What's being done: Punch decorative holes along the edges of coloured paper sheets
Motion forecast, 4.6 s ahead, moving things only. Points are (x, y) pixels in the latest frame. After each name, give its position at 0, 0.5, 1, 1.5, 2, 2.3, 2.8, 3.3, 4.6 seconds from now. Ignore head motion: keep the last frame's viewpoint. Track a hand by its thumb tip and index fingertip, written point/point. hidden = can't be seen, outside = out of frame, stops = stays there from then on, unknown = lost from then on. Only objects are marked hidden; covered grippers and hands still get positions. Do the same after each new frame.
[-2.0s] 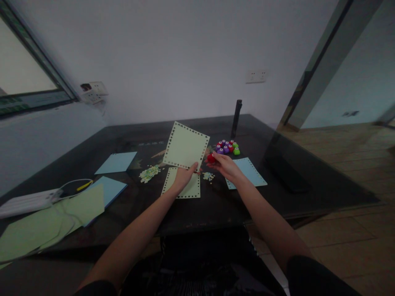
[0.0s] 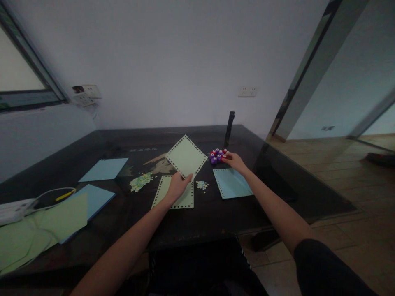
light green paper sheet with punched edges: (186, 157) (191, 159) (196, 160) (208, 165) (235, 168) (237, 178) (236, 180) stops
red craft punch: (225, 157) (218, 159) stops
left hand: (192, 175)/(191, 174) (193, 175)/(192, 176) (195, 177)/(194, 178) (196, 175)/(194, 180) (219, 173)/(217, 164) (221, 186)/(223, 183) (221, 187)/(223, 183) (220, 189)/(223, 185) (228, 199)/(229, 188)
right hand: (221, 159)/(223, 159) (216, 163)/(215, 161) (213, 153)/(212, 156) (221, 162)/(222, 163) (246, 167)/(247, 164) (247, 176)/(246, 173) (246, 177)/(246, 174) (246, 178)/(245, 175) (246, 176)/(243, 172)

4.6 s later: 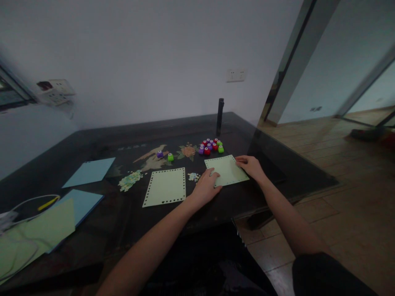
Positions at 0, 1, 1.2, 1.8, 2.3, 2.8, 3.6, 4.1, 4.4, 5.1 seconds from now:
light green paper sheet with punched edges: (166, 187) (166, 187) (166, 187) (165, 186) (165, 170) (165, 157) (198, 141) (199, 140) (198, 139) (196, 142)
green craft punch: (170, 157) (170, 157) (170, 157) (170, 157) (170, 157) (170, 157) (170, 157) (170, 156) (184, 162) (187, 164)
left hand: (220, 187)/(221, 177) (163, 180)/(161, 170) (165, 181)/(163, 171) (164, 182)/(161, 171) (156, 166)/(158, 165) (158, 166)/(159, 169) (165, 162)/(165, 159) (175, 158)/(171, 156) (187, 165)/(186, 159) (190, 167)/(188, 164)
right hand: (237, 163)/(235, 160) (180, 175)/(180, 168) (178, 176)/(179, 168) (180, 170)/(179, 167) (183, 155)/(187, 153) (180, 163)/(180, 162) (200, 155)/(202, 155) (201, 156)/(201, 156) (198, 157)/(199, 156) (198, 158)/(199, 156)

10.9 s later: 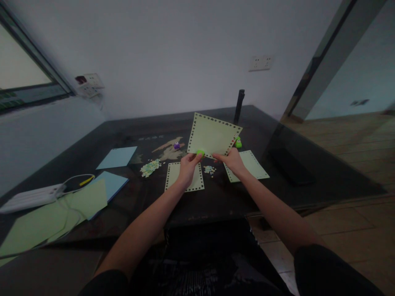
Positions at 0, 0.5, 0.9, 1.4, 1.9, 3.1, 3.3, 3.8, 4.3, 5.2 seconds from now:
light green paper sheet with punched edges: (214, 136) (214, 136) (213, 135) (214, 136) (220, 133) (221, 132) (221, 132) (230, 125) (254, 129) (254, 134)
green craft punch: (201, 152) (200, 153) (200, 153) (200, 153) (204, 154) (206, 163) (208, 161) (204, 155) (209, 145) (215, 141)
left hand: (202, 154)/(204, 155) (203, 154)/(203, 156) (203, 154)/(203, 155) (204, 155)/(204, 154) (207, 157)/(206, 154) (206, 169)/(211, 158) (210, 165)/(210, 158) (208, 157)/(207, 152) (212, 147)/(212, 145) (214, 139)/(213, 135)
right hand: (213, 155)/(213, 153) (213, 155)/(214, 155) (213, 155)/(212, 152) (214, 153)/(214, 152) (217, 149)/(218, 147) (220, 147)/(220, 147) (220, 147)/(220, 147) (228, 141)/(229, 137) (260, 142)/(259, 139) (260, 146)/(259, 145)

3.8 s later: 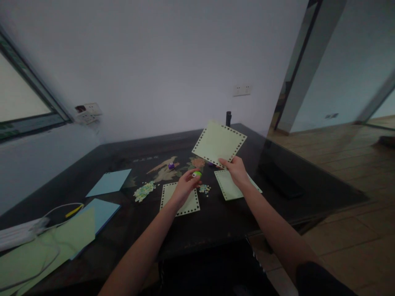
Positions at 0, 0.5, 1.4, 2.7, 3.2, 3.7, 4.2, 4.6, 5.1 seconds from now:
light green paper sheet with punched edges: (219, 145) (241, 147) (243, 151) (231, 169) (237, 176) (237, 180) stops
green craft punch: (197, 174) (202, 163) (207, 159) stops
left hand: (201, 176)/(200, 170) (205, 165)/(205, 163) (207, 157)/(206, 153) (215, 179)/(212, 168) (221, 186)/(223, 185) (222, 188)/(224, 187) (222, 188)/(224, 188) (219, 183)/(221, 178) (220, 181)/(218, 173)
right hand: (219, 159)/(219, 156) (248, 159)/(247, 156) (249, 162)/(248, 161) (244, 169)/(246, 168) (249, 174)/(251, 173) (251, 177)/(252, 176) (250, 180)/(253, 180) (251, 176)/(253, 176) (249, 174)/(246, 173)

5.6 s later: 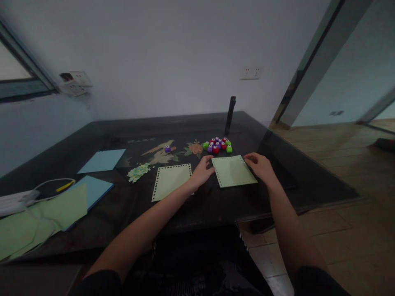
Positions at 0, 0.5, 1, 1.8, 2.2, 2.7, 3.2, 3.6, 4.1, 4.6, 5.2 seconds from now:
light green paper sheet with punched edges: (173, 182) (173, 182) (173, 180) (173, 154) (171, 154) (134, 140) (135, 141) (144, 139) (177, 133) (182, 137) (181, 137)
purple craft punch: (167, 150) (167, 150) (167, 150) (167, 150) (167, 150) (167, 150) (172, 148) (175, 146) (193, 160) (197, 159) (198, 159)
left hand: (213, 168)/(214, 157) (161, 168)/(163, 164) (163, 172)/(163, 166) (167, 161)/(169, 160) (170, 164)/(171, 160) (146, 147)/(148, 149) (155, 151)/(153, 148) (160, 153)/(158, 156) (183, 151)/(185, 156) (185, 155)/(185, 158) (184, 155)/(185, 156)
right hand: (245, 160)/(243, 158) (187, 168)/(186, 162) (185, 171)/(186, 163) (185, 153)/(185, 152) (186, 150)/(186, 151) (177, 150)/(178, 152) (166, 149)/(172, 144) (172, 151)/(175, 147) (191, 164)/(193, 157) (195, 160)/(199, 156) (195, 161)/(198, 156)

